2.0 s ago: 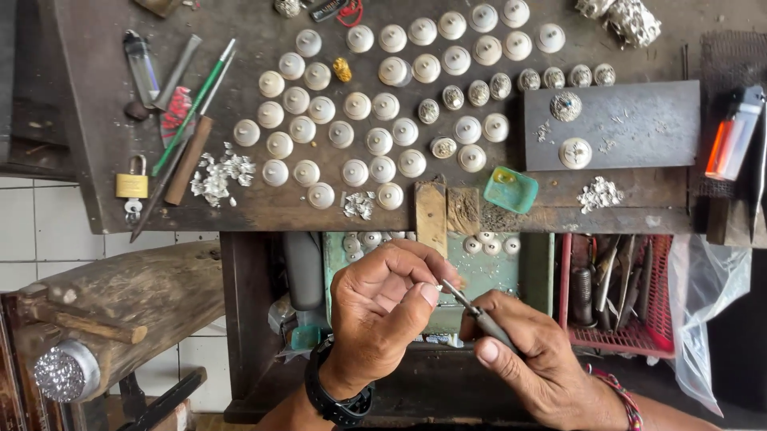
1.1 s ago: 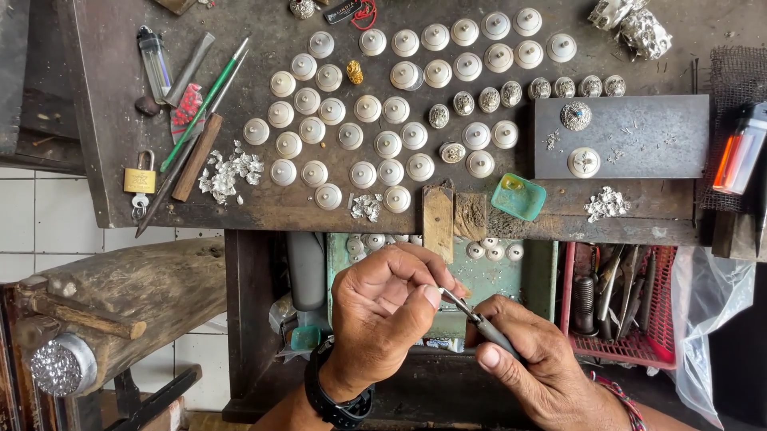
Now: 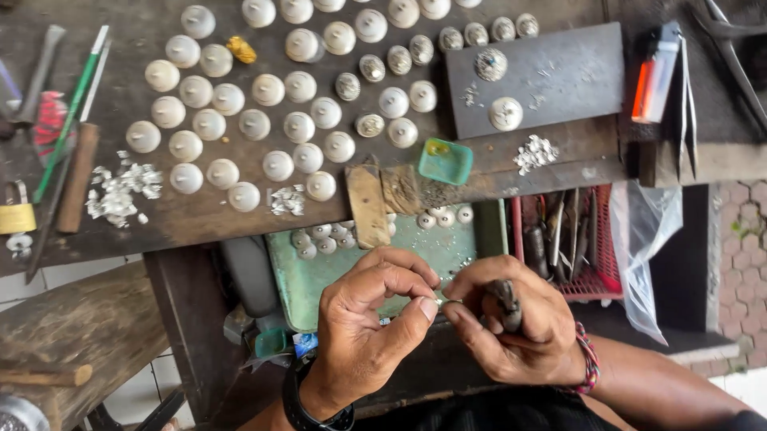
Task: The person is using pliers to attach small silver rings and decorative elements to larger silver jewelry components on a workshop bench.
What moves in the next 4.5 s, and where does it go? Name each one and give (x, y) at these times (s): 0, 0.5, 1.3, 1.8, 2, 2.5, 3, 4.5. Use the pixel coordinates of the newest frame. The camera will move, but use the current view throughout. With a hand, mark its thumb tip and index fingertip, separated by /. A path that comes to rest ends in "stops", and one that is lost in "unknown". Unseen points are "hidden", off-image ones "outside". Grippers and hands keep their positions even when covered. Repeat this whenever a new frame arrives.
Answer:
grey metal pliers: (508, 303) (505, 283) (463, 277) (421, 303) (421, 302) (421, 301) (424, 299) (503, 290)
tiny silver ornament: (439, 302) (454, 300) (412, 289) (367, 278) (368, 278) (368, 278) (368, 276) (443, 301)
left hand: (430, 299)/(429, 303) (448, 300)/(447, 302) (410, 289)/(406, 292) (363, 284)/(358, 289) (364, 284)/(360, 289) (366, 283)/(359, 286) (365, 281)/(361, 286) (436, 299)/(434, 302)
right hand: (450, 309)/(495, 316) (465, 298)/(503, 314) (455, 310)/(463, 317) (427, 330)/(411, 334) (427, 330)/(415, 335) (428, 329)/(422, 334) (431, 324)/(443, 328) (456, 306)/(499, 315)

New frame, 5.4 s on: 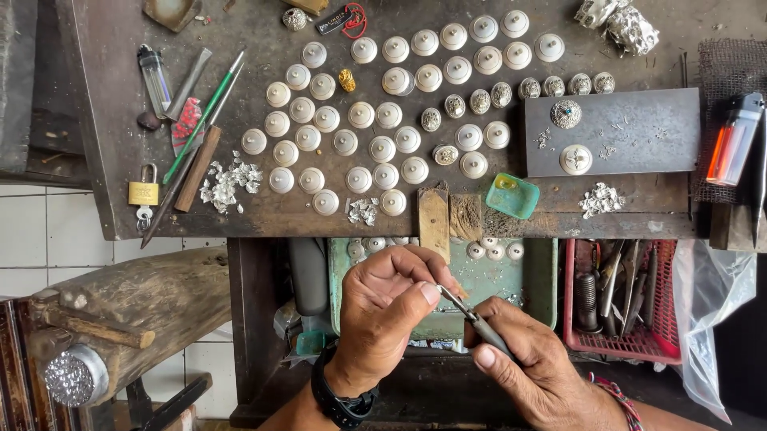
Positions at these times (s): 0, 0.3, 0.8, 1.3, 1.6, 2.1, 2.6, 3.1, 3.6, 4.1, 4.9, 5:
grey metal pliers: (478, 323) (476, 322) (477, 322) (566, 334) (563, 343) (626, 275) (680, 197) (690, 214) (671, 220) (677, 217) (660, 226) (661, 231)
tiny silver ornament: (439, 287) (438, 287) (437, 287) (478, 319) (500, 327) hidden hidden hidden hidden hidden hidden hidden
left hand: (434, 289)/(431, 295) (433, 290)/(430, 295) (433, 289)/(430, 295) (472, 315)/(471, 323) (494, 324)/(492, 332) (509, 317)/(507, 304) (515, 309)/(510, 301) (398, 252)/(398, 237) (341, 224)/(343, 214) (343, 222)/(349, 219) (342, 221)/(333, 216) (346, 225)/(337, 220)
right hand: (481, 348)/(467, 352) (481, 349)/(476, 357) (481, 348)/(489, 356) (511, 336)/(546, 351) (510, 338)/(568, 349) (592, 267)/(622, 270) (647, 208)/(649, 220) (629, 213)/(638, 266) (608, 222)/(619, 211) (610, 223)/(626, 229) (604, 223)/(627, 275) (599, 227)/(625, 277)

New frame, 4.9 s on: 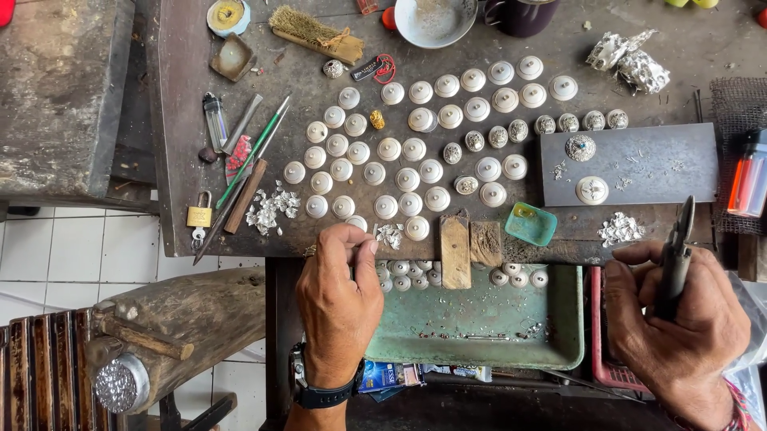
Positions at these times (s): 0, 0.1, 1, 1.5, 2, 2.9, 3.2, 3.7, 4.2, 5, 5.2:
grey metal pliers: (676, 255) (677, 260) (529, 401) (591, 336) (526, 338) (489, 345) (489, 343) (490, 343) (494, 345) (565, 352) (556, 361)
tiny silver ornament: hidden hidden hidden (517, 344) (470, 320) (451, 306) (451, 305) (451, 306) (452, 307) (508, 340) (510, 344)
left hand: (369, 245)/(361, 240) (373, 248)/(365, 243) (498, 332)/(475, 322) (511, 343)/(512, 343) (464, 318)/(465, 325) (445, 306)/(444, 315) (445, 306)/(444, 315) (446, 305)/(444, 315) (448, 307)/(448, 316) (498, 341)/(497, 349) (506, 341)/(506, 345)
right hand: (620, 251)/(645, 303) (615, 255)/(642, 304) (543, 374)/(551, 372) (526, 350)/(580, 378) (517, 364)/(515, 368) (493, 371)/(487, 380) (493, 368)/(479, 368) (494, 368)/(485, 371) (498, 373)/(495, 376) (521, 350)/(561, 357) (521, 353)/(563, 370)

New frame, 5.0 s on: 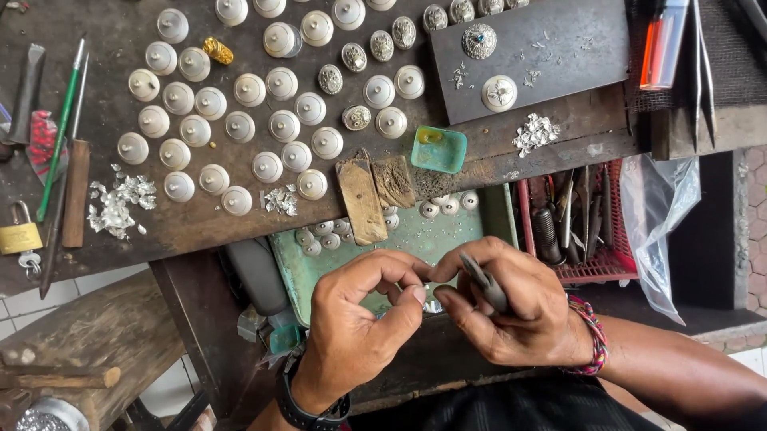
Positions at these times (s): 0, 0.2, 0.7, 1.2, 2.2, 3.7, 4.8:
grey metal pliers: (488, 285) (481, 296) (470, 288) (415, 295) (420, 293) (497, 276) (416, 303)
tiny silver ornament: (428, 286) (431, 290) (405, 283) (352, 274) (354, 274) (447, 289) (357, 282)
left hand: (418, 290)/(418, 298) (427, 288)/(428, 291) (395, 282)/(399, 288) (341, 275)/(347, 283) (345, 273)/(349, 281) (436, 288)/(438, 287) (352, 287)/(348, 292)
right hand: (443, 294)/(483, 292) (444, 297)/(488, 304) (438, 315)/(476, 314) (422, 326)/(414, 331) (423, 318)/(436, 322) (460, 292)/(500, 305) (422, 335)/(412, 334)

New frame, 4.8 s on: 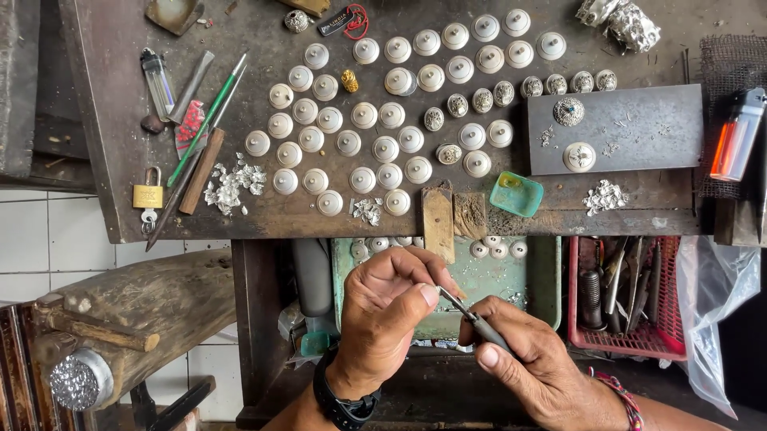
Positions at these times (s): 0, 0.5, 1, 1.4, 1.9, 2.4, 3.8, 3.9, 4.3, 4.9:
grey metal pliers: (478, 322) (479, 321) (477, 323) (559, 340) (554, 344) (492, 319) (487, 325) (515, 328) (565, 341) (547, 344)
tiny silver ornament: (437, 289) (438, 289) (437, 287) (483, 317) (504, 324) (454, 292) (441, 293) (451, 301) (500, 330) hidden
left hand: (432, 292)/(428, 296) (433, 292)/(429, 296) (434, 291)/(427, 294) (478, 317)/(477, 321) (499, 325)/(498, 328) (452, 298)/(450, 301) (438, 297)/(435, 302) (450, 304)/(448, 310) (496, 332)/(491, 335) (501, 325)/(506, 323)
right hand: (485, 350)/(466, 352) (486, 349)/(469, 353) (482, 346)/(498, 359) (505, 338)/(550, 346) (516, 334)/(560, 348) (502, 346)/(483, 352) (491, 352)/(492, 353) (500, 350)/(515, 351) (511, 337)/(567, 364) (521, 340)/(547, 353)

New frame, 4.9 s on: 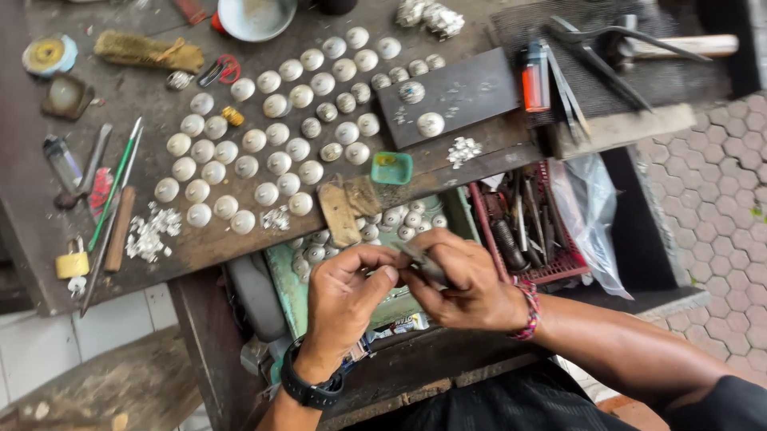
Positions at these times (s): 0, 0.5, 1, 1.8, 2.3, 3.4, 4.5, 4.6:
grey metal pliers: (425, 266) (513, 116) (519, 133) (489, 184) (478, 185) (433, 269) (414, 230) (397, 249)
tiny silver ornament: hidden hidden hidden hidden hidden (392, 255) (362, 250) (344, 246)
left hand: (395, 268)/(402, 266) (422, 272)/(413, 261) (417, 262)/(416, 260) (239, 223)/(236, 209) (252, 212)/(243, 203) (380, 253)/(354, 259) (356, 252)/(357, 255) (338, 250)/(340, 253)
right hand: (406, 270)/(428, 273) (494, 149)/(493, 148) (505, 137)/(491, 138) (445, 198)/(453, 195) (438, 194)/(459, 219) (403, 265)/(435, 263) (400, 257)/(418, 268) (394, 264)/(401, 280)

